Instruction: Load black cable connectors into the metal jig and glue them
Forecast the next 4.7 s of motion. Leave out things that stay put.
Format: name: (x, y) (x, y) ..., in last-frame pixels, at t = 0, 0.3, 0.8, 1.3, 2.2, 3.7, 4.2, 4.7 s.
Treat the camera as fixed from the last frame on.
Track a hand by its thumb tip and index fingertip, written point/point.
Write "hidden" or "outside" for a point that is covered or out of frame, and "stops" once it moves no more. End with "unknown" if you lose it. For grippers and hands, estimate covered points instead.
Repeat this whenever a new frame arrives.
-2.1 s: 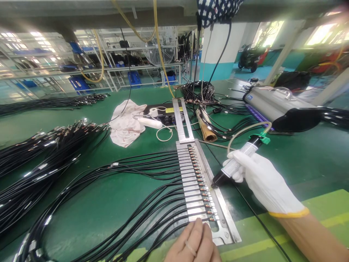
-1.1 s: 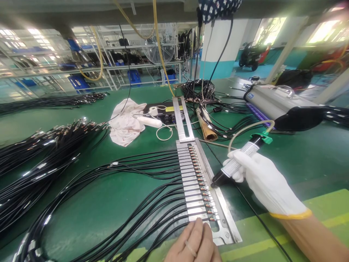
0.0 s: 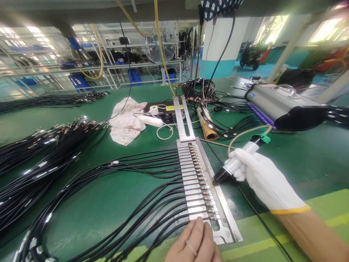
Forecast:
glue syringe with green cap: (238, 158) (237, 159) (234, 161) (239, 158) (245, 156) (225, 167) (218, 155) (211, 148)
left hand: (220, 250)/(210, 241) (219, 250)/(210, 242) (220, 250)/(211, 242) (217, 249)/(210, 242) (169, 202)/(178, 198) unknown
right hand: (233, 151)/(229, 156) (230, 151)/(228, 157) (229, 152)/(227, 158) (233, 150)/(230, 156) (237, 145)/(233, 152) (230, 160)/(213, 152) (217, 147)/(203, 146) unknown

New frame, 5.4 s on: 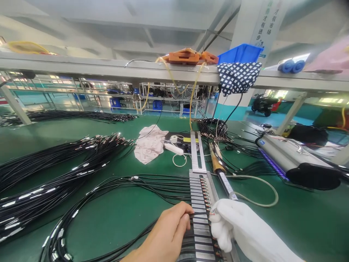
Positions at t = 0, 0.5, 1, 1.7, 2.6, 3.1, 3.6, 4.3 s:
black cable with metal connector: (197, 213) (174, 180) (129, 161) (130, 165) (135, 167) stops
stained white cloth: (150, 143) (150, 143) (150, 143) (150, 143) (143, 151) (141, 149) (144, 151) (139, 151)
left hand: (189, 215)/(195, 224) (165, 178)/(169, 189) (128, 164)/(131, 167) (131, 167)/(131, 172) (136, 167)/(137, 169) (134, 168)/(137, 167) (138, 165)/(139, 168) (136, 165)/(137, 168)
right hand: (216, 202)/(210, 219) (195, 179)/(194, 189) (150, 154)/(154, 159) (147, 154)/(151, 157) (141, 162)/(143, 159) (135, 161)/(140, 162) (145, 157)/(147, 158) (142, 164)/(141, 167)

